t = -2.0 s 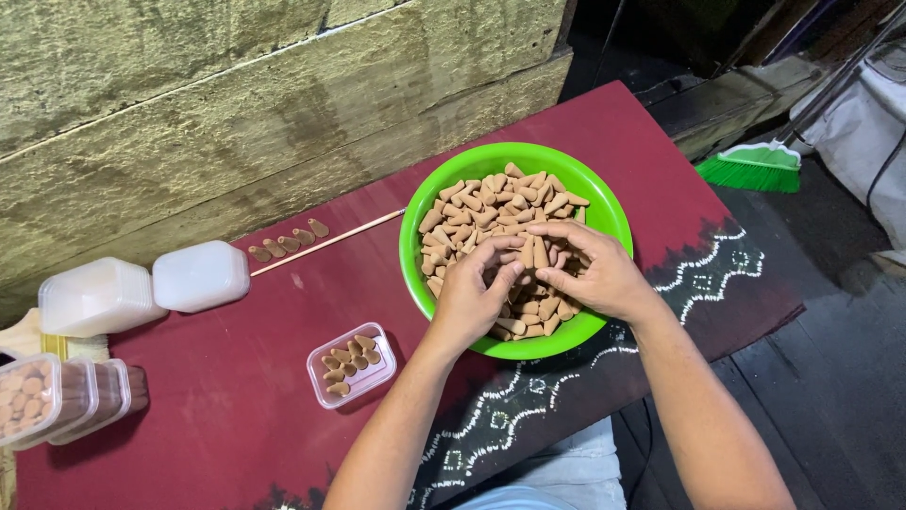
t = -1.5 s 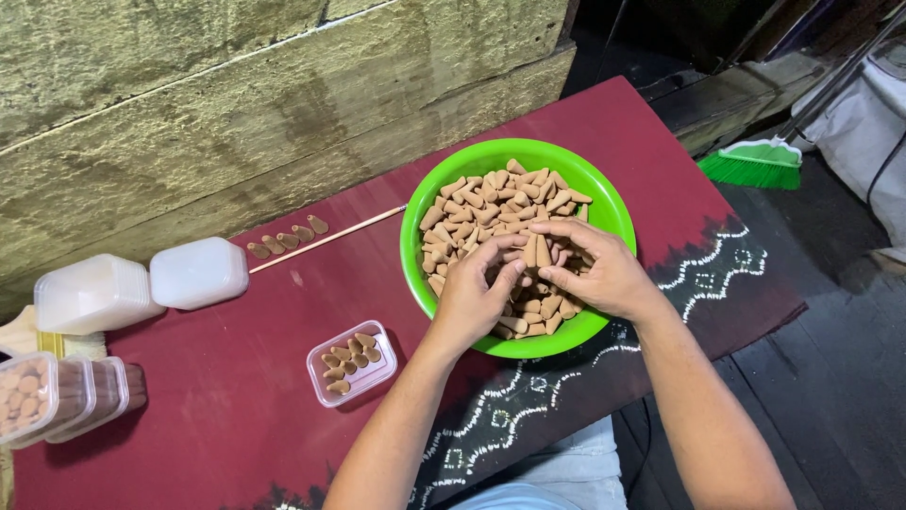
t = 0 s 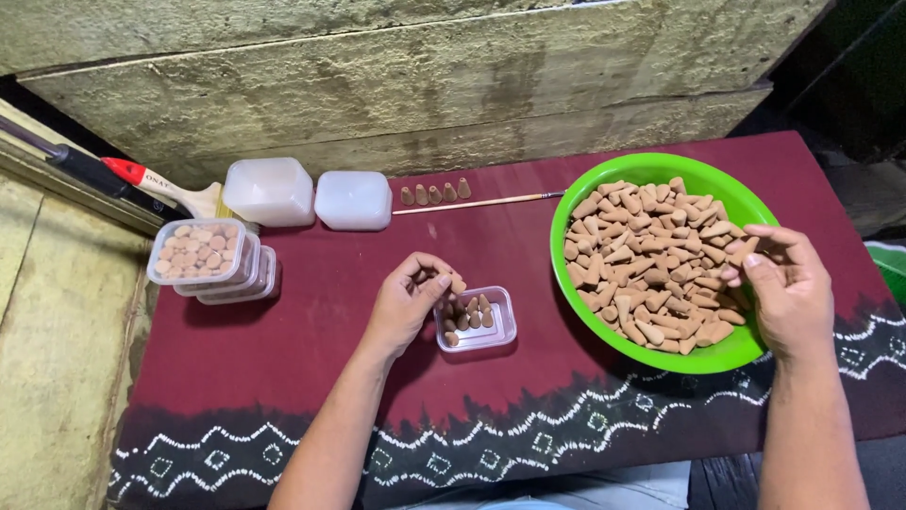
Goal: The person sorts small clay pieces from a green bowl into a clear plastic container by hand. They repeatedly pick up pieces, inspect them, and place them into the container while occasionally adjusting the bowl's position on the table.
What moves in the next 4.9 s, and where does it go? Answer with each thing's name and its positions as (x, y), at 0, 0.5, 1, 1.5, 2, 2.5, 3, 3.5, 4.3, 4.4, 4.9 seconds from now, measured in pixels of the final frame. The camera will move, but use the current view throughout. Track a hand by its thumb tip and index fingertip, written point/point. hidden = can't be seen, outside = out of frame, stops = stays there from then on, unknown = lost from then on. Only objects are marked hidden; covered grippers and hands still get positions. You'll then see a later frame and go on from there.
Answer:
small brown clay cone: (456, 282) (441, 269) (455, 275) (454, 275) (463, 311) (475, 326) (476, 328) (480, 329) stops
left hand: (448, 276)/(447, 275) (435, 272)/(440, 262) (443, 278)/(444, 272) (443, 280)/(445, 275) (462, 312)/(468, 303) (465, 327)/(465, 327) (468, 326)/(464, 327) (467, 330)/(470, 323) (465, 330)/(477, 330) (469, 333)/(478, 333) (471, 326)/(476, 326)

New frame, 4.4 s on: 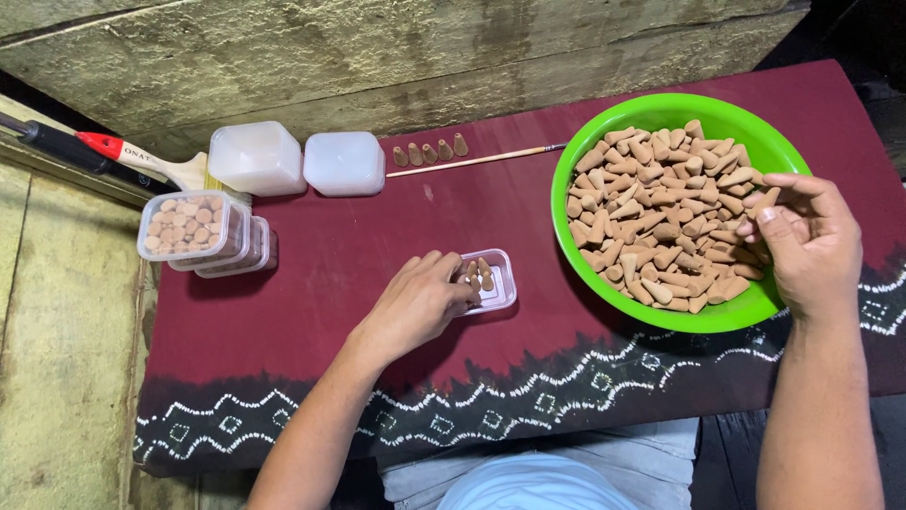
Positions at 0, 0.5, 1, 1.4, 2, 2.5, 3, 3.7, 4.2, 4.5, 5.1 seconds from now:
small brown clay cone: (764, 201) (764, 203) (764, 204) (724, 219) (644, 226) (572, 202) (578, 202) (552, 203) (554, 206) (556, 209) (561, 207)
left hand: (465, 302)/(474, 301) (465, 294)/(471, 294) (473, 282)/(461, 281) (556, 270)/(581, 256) (637, 243)/(642, 222) (574, 219)/(561, 203) (582, 219)/(569, 203) (560, 216)/(548, 201) (558, 219)/(546, 203) (560, 222)/(550, 207) (565, 220)/(555, 204)
right hand: (761, 208)/(767, 183) (763, 210)/(767, 184) (768, 211)/(774, 184) (732, 224)/(734, 206) (668, 260)/(665, 224) (633, 235)/(618, 208) (607, 210)/(617, 156) (637, 246)/(633, 218) (578, 253)/(573, 215) (635, 275)/(622, 247) (587, 278)/(602, 202)

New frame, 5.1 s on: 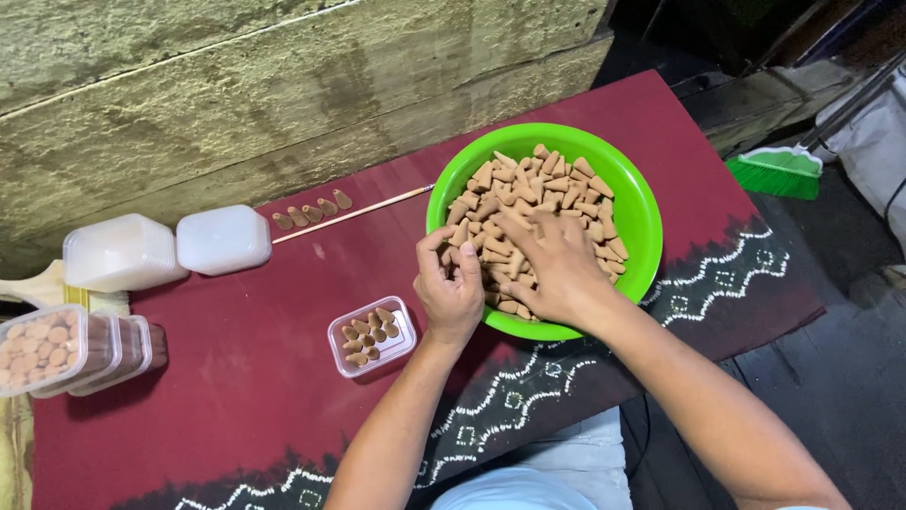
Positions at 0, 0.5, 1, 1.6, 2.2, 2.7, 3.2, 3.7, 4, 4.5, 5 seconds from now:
small brown clay cone: (459, 234) (458, 235) (460, 235) (461, 234) (463, 233) (462, 232) (479, 183) (505, 180) stops
left hand: (464, 245)/(453, 232) (463, 249)/(452, 234) (461, 247)/(450, 232) (464, 245)/(450, 236) (465, 246)/(452, 237) (462, 243)/(464, 218) (480, 199)/(482, 181) (502, 188)/(508, 170) stops
right hand: (502, 291)/(499, 219) (553, 200)/(542, 160) (486, 282)/(468, 249) (538, 208)/(539, 169) (525, 304)/(516, 273) (557, 207)/(551, 193) (533, 193)/(528, 171) (528, 193)/(528, 173) (531, 179)/(523, 145) (517, 201)/(503, 153) (511, 204)/(507, 160)

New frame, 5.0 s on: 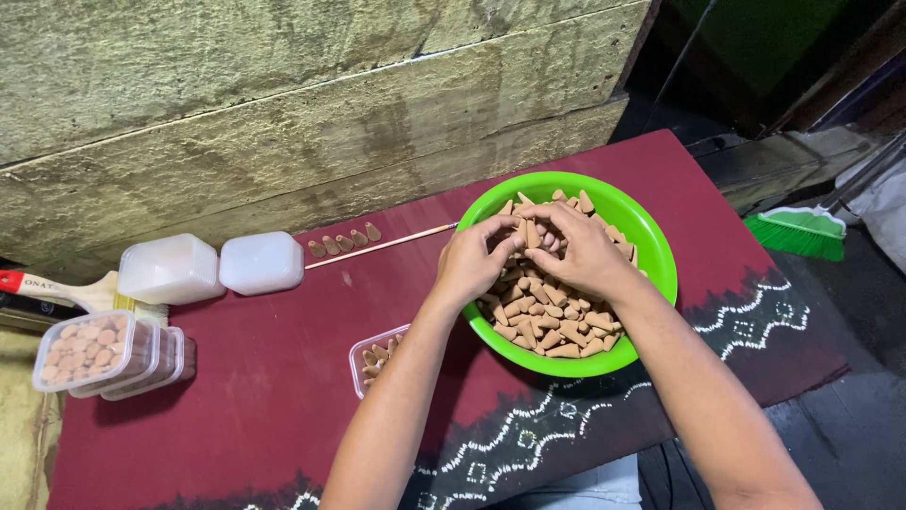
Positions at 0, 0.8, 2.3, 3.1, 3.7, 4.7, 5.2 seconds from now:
small brown clay cone: (521, 232) (521, 228) (400, 328) (401, 371) (408, 368) (410, 370) (402, 368)
small brown clay cone: (532, 234) (540, 226) (588, 194) stops
left hand: (519, 238)/(525, 218) (520, 235)/(524, 217) (395, 333)/(401, 313) (412, 374)/(413, 358) (407, 364)/(414, 368) (397, 369)/(410, 357) (416, 391)/(411, 313)
right hand: (524, 250)/(521, 210) (530, 247)/(524, 205) (579, 213)/(579, 174) (586, 208)/(580, 177) (582, 208)/(578, 179) (583, 212)/(575, 180) (578, 214)/(572, 181)

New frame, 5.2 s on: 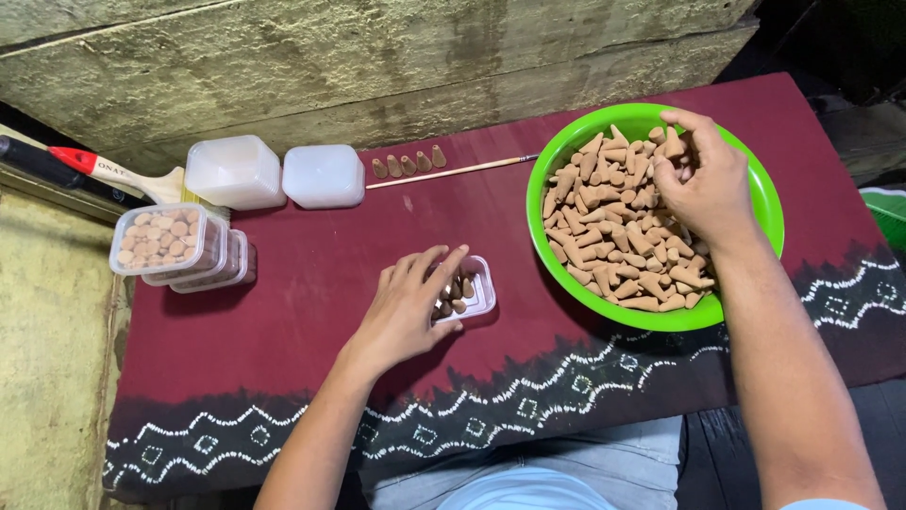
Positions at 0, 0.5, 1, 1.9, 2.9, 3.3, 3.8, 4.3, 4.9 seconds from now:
small brown clay cone: (672, 143) (671, 145) (649, 160) stops
left hand: (458, 327)/(463, 249) (456, 333)/(451, 237) (433, 303)/(438, 304) (448, 308)/(444, 304) (458, 308)/(454, 299) (454, 299)/(447, 293) (454, 303)/(449, 291) (454, 309)/(448, 292) (446, 304)/(450, 305)
right hand: (661, 161)/(662, 122) (662, 165)/(660, 124) (638, 185)/(638, 145) stops

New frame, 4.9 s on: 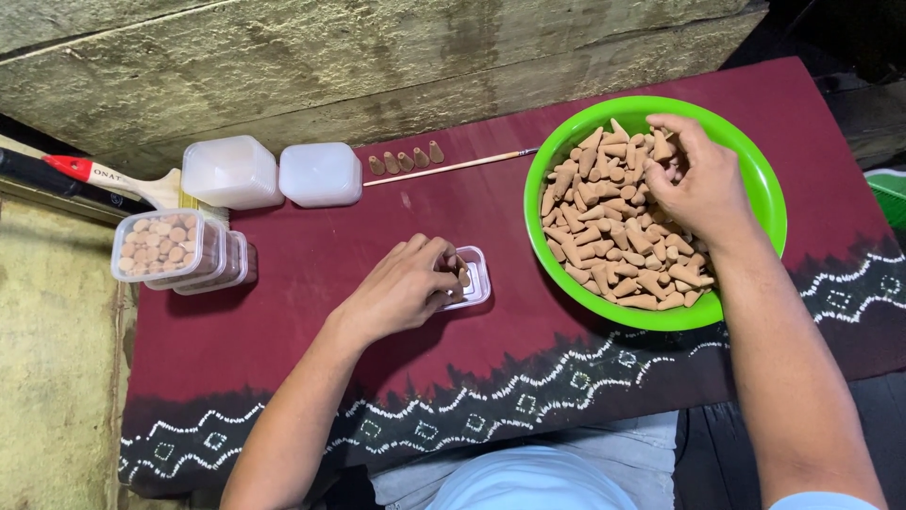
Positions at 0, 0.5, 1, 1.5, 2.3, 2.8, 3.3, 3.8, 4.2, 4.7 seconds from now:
small brown clay cone: (662, 146) (663, 147) (664, 147) (656, 167) hidden hidden hidden hidden hidden hidden
left hand: (449, 294)/(452, 294) (452, 293)/(452, 293) (442, 284)/(443, 275) (517, 247)/(532, 240) (590, 281)/(574, 279) (575, 284)/(562, 279) (584, 281)/(571, 276) (585, 279)/(573, 277) (583, 282)/(577, 278) (590, 280)/(582, 269)
right hand: (647, 167)/(649, 128) (650, 167)/(651, 127) (650, 169)/(652, 129) (627, 187)/(646, 138) (598, 282)/(630, 229) (643, 218)/(638, 188) (577, 239)/(587, 184) (620, 292)/(620, 263) (628, 174)/(609, 160) (621, 177)/(613, 172)

